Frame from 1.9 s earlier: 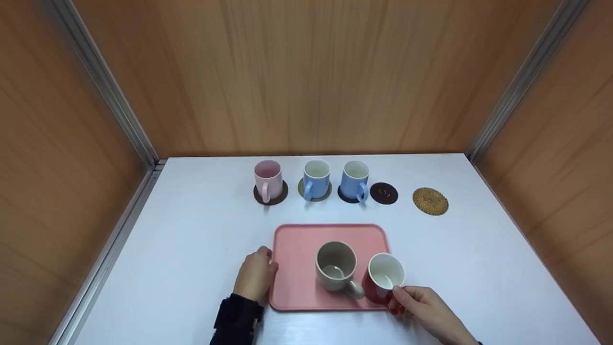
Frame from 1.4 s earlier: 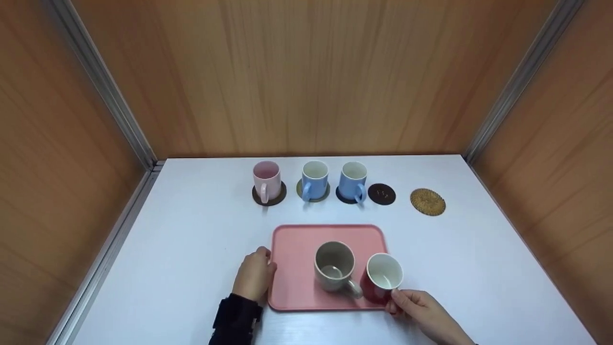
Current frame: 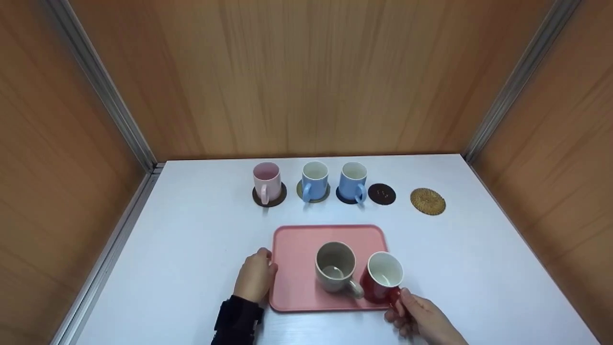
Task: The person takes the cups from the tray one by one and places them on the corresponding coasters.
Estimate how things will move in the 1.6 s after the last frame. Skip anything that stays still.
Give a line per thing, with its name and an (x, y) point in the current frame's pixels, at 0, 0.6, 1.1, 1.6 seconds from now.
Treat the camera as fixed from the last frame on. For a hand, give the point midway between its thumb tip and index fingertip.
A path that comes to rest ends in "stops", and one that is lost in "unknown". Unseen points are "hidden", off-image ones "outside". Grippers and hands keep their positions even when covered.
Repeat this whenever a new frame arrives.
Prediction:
red mug: (382, 277) (404, 246) (424, 207) hidden
right hand: (396, 302) (420, 267) (431, 225) unknown

